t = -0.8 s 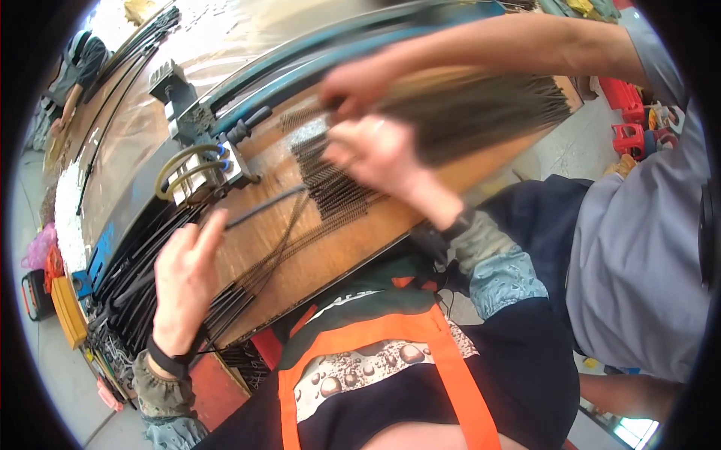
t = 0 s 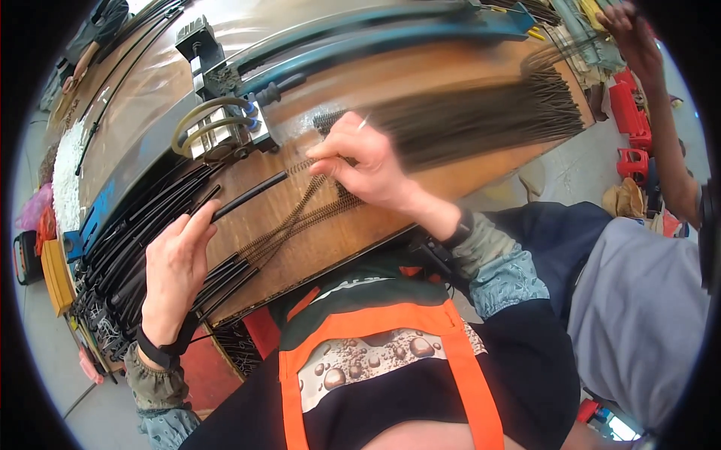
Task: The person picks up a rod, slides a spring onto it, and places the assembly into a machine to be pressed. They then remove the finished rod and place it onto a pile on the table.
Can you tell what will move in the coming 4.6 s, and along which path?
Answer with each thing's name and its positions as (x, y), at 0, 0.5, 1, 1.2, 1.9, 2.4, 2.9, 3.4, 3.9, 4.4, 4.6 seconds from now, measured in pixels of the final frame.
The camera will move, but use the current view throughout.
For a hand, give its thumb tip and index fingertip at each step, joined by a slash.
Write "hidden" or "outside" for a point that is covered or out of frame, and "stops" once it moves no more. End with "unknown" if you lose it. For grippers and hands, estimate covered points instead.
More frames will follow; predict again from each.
black rod: (210, 219) (218, 218) (34, 229) (44, 282) (56, 221) (88, 177) (94, 177) (105, 156) (111, 152) hidden hidden
long coil spring: (304, 165) (315, 170) (120, 98) (69, 87) (96, 73) hidden hidden hidden hidden hidden hidden
left hand: (206, 228)/(210, 205) (216, 223)/(220, 199) (41, 239)/(30, 222) (49, 289)/(37, 273) (59, 226)/(51, 210) (133, 124)/(133, 113) (165, 99)/(158, 108) (166, 101)/(163, 105) (166, 101)/(166, 96) (122, 152)/(115, 138) (213, 299)/(197, 296)
right hand: (313, 169)/(316, 159) (326, 155)/(318, 143) (214, 56)/(211, 49) (157, 68)/(156, 63) (162, 92)/(171, 81) (379, 1)/outside (375, 5)/(381, 5) (337, 69)/(318, 49) (300, 94)/(299, 78) (315, 255)/(295, 248) (310, 242)/(294, 238)

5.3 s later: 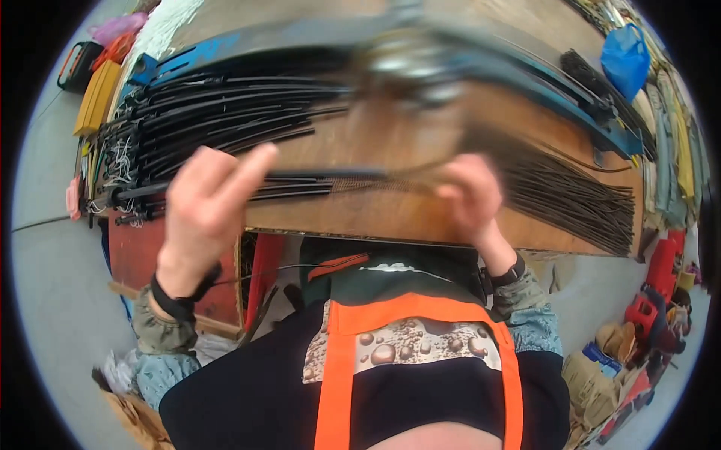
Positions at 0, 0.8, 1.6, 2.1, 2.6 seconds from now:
black rod: (254, 175) (199, 93) (247, 71) (238, 73) (281, 62)
long coil spring: (419, 170) outside hidden hidden hidden
left hand: (249, 178)/(273, 145) (196, 108)/(197, 72) (368, 65)/(371, 54) (364, 60)/(349, 60) (358, 59)/(349, 58)
right hand: (435, 186)/(446, 167) (398, 47)/(396, 41) (538, 107)/(540, 107) (528, 99)/(532, 100) (485, 138)/(487, 121)

